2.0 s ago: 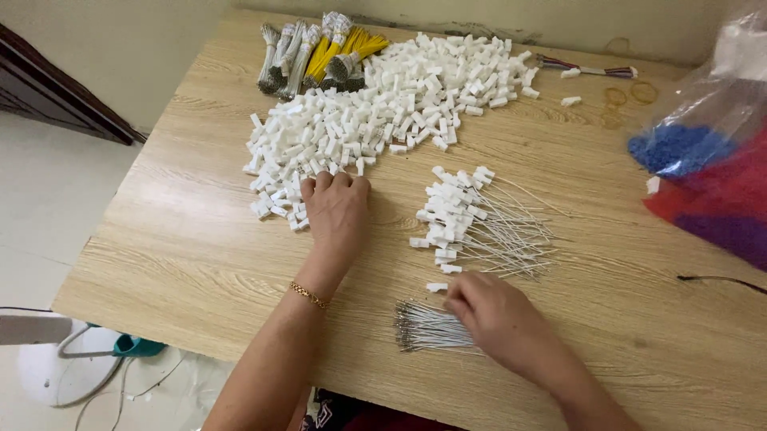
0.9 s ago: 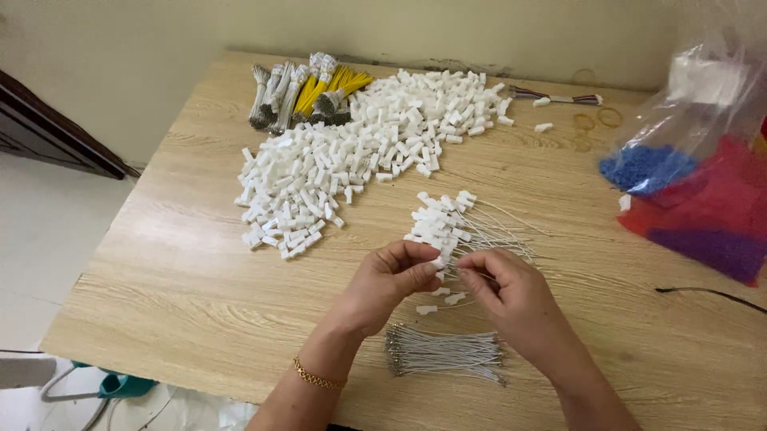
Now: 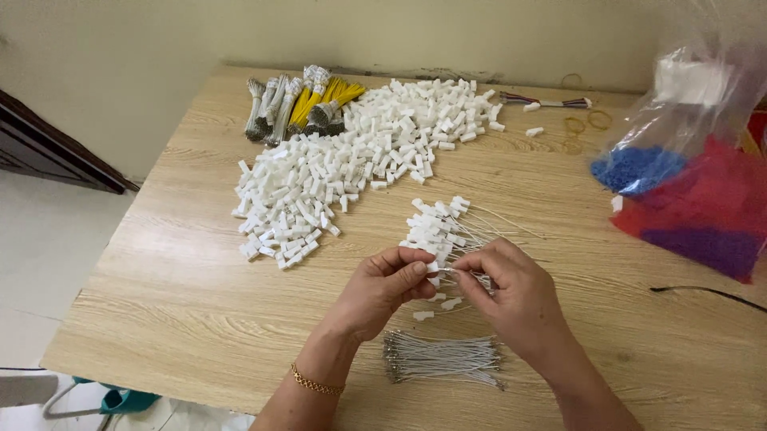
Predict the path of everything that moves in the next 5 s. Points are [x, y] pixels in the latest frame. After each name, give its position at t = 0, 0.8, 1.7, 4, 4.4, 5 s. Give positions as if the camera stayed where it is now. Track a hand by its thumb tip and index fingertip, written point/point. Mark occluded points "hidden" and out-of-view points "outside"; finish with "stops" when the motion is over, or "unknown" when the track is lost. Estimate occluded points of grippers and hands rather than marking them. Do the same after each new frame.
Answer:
left hand: [420, 265]/[430, 260] [428, 257]/[438, 256] [424, 253]/[434, 251] [310, 215]/[301, 193] [306, 301]/[284, 236] [322, 244]/[322, 225]
right hand: [459, 278]/[457, 267] [454, 273]/[461, 268] [445, 265]/[451, 261] unknown

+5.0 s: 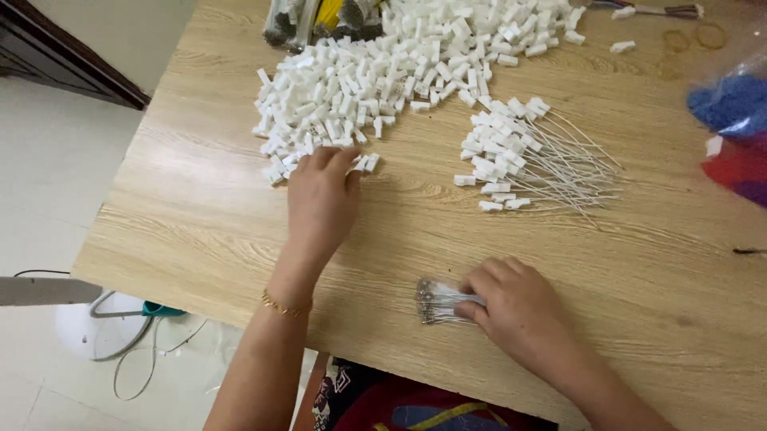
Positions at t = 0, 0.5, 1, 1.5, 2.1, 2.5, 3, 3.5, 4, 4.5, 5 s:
small bunch of white wires: hidden [514, 238] [538, 219] [533, 211] [527, 211] [533, 211] [528, 211] [535, 210] [531, 213] [525, 212] [543, 162]
left hand: [356, 172]/[357, 149] [383, 168]/[376, 161] [426, 174]/[427, 167] [465, 188]/[474, 181] [488, 205]/[491, 206] [461, 181]/[467, 186] [472, 182]/[474, 195] [469, 181]/[470, 196] [475, 183]/[477, 196] [482, 184]/[481, 192] [361, 162]/[358, 156]
right hand: [456, 312]/[463, 283] [512, 255]/[512, 245] [520, 226]/[517, 220] [509, 214]/[509, 210] [505, 215]/[503, 212] [510, 217]/[514, 216] [509, 218]/[511, 209] [512, 215]/[516, 211] [514, 217]/[520, 209] [506, 211]/[509, 206] [537, 171]/[541, 157]

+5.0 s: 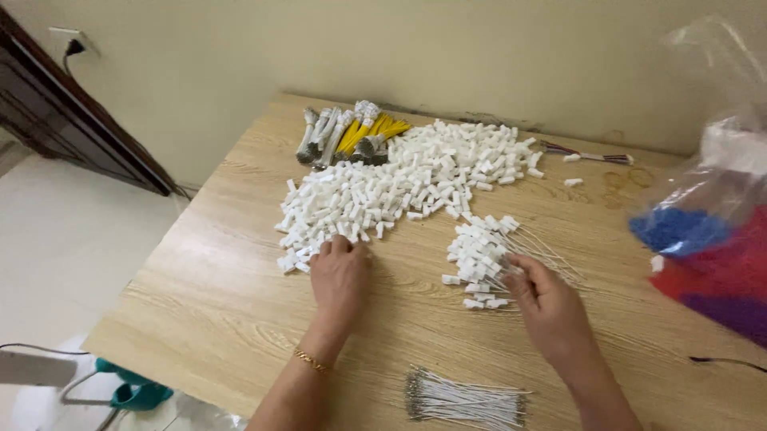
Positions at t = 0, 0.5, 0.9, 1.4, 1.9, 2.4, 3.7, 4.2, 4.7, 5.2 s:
small bunch of white wires: [509, 268] [512, 282] [519, 286] [511, 292] [508, 280] [503, 283] [520, 276] [517, 283] stops
white plastic connector: hidden hidden [472, 281] [477, 278] [482, 269] [478, 272] [483, 270] [477, 266] [479, 265] [488, 269]
left hand: [362, 258]/[360, 253] [434, 268]/[437, 268] [460, 277]/[466, 276] [463, 271]/[471, 276] [468, 261]/[473, 267] [468, 263]/[473, 268] [472, 266]/[481, 265] [466, 259]/[476, 263] [468, 257]/[474, 264] [479, 262]/[483, 269]
right hand: [505, 275]/[509, 264] [496, 287]/[491, 283] [498, 294]/[496, 290] [488, 294]/[495, 292] [493, 280]/[495, 282] [487, 283]/[493, 285] [499, 280]/[498, 277] [500, 284]/[501, 276] [497, 281]/[495, 272] [494, 282]/[499, 283]

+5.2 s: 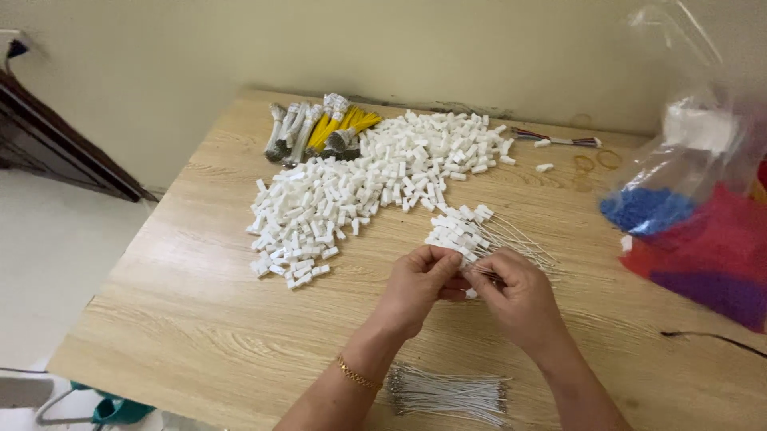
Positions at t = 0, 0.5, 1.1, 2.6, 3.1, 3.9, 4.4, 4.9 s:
small bunch of white wires: [489, 277] [493, 250] [484, 258] [486, 268] [488, 271] [491, 268] [482, 269] [488, 252]
white plastic connector: hidden hidden [432, 242] [455, 255] [458, 259] [461, 255] [463, 260] hidden
left hand: [454, 256]/[459, 262] [364, 230]/[357, 221] [423, 240]/[433, 234] [445, 247]/[443, 253] [447, 246]/[446, 259] [449, 245]/[448, 254] [454, 248]/[450, 255] [372, 231]/[370, 216]
right hand: [469, 275]/[474, 276] [492, 257]/[488, 245] [481, 266]/[470, 263] [473, 271]/[479, 265] [476, 274]/[482, 267] [479, 273]/[485, 266] [470, 269]/[475, 268] [480, 257]/[481, 249]

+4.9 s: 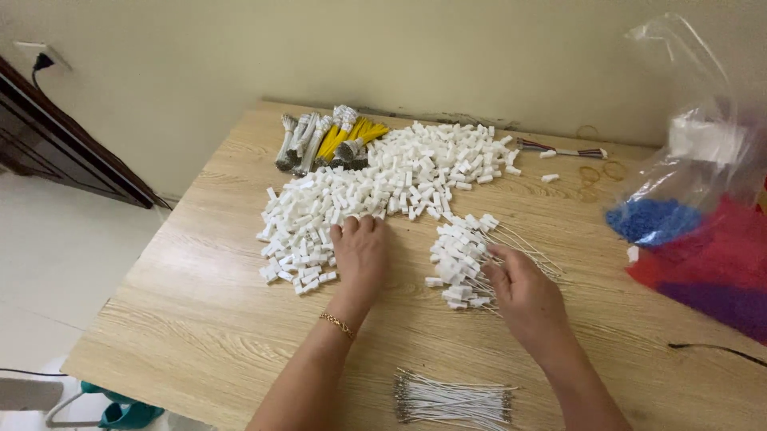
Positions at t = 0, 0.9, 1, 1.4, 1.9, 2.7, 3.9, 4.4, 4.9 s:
small bunch of white wires: [494, 260] [484, 266] [484, 268] [497, 279] [496, 280] [484, 277] [489, 273] [492, 283] [489, 282]
white plastic connector: hidden hidden hidden [476, 274] [451, 265] [463, 267] hidden hidden hidden
white plastic connector: hidden hidden hidden hidden hidden hidden hidden [439, 252] [454, 264]
left hand: [379, 237]/[377, 223] [404, 252]/[414, 240] [437, 259]/[445, 252] [467, 274]/[472, 274] [442, 259]/[449, 253] [451, 262]/[452, 261] [367, 241]/[367, 232] [433, 255]/[438, 243] [445, 260]/[448, 253]
right hand: [486, 265]/[487, 257] [480, 278]/[473, 275] [480, 279]/[475, 276] [482, 284]/[481, 280] [480, 281]/[478, 281] [471, 279]/[471, 284] [482, 279]/[477, 267] [473, 283]/[474, 279] [476, 282]/[477, 280]

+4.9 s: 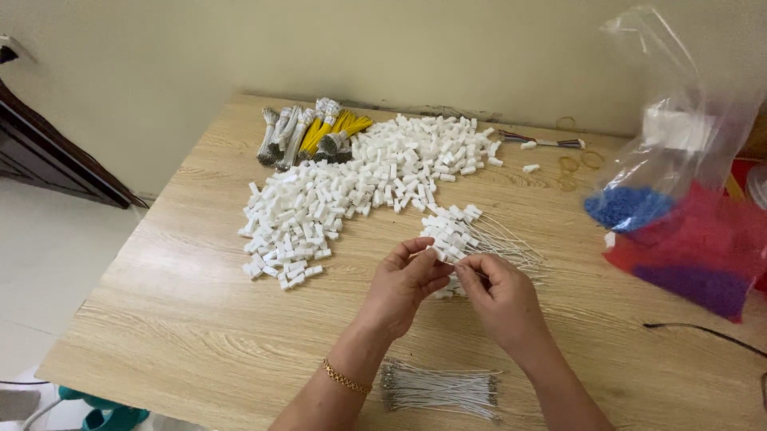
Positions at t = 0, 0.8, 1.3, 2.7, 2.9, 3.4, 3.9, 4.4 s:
small bunch of white wires: hidden hidden hidden [470, 281] [474, 274] [481, 274] [486, 270] [489, 271]
left hand: [429, 250]/[432, 243] [439, 257]/[437, 252] [414, 249]/[406, 230] [370, 245]/[370, 239] [415, 259]/[421, 241] [430, 255]/[438, 251] [437, 261]/[448, 251] [442, 273]/[448, 265]
right hand: [459, 271]/[461, 269] [460, 269]/[463, 265] [461, 264]/[461, 255] [457, 288]/[454, 289] [461, 285]/[455, 283] [466, 278]/[464, 279] [469, 271]/[468, 267] [470, 272]/[479, 271]

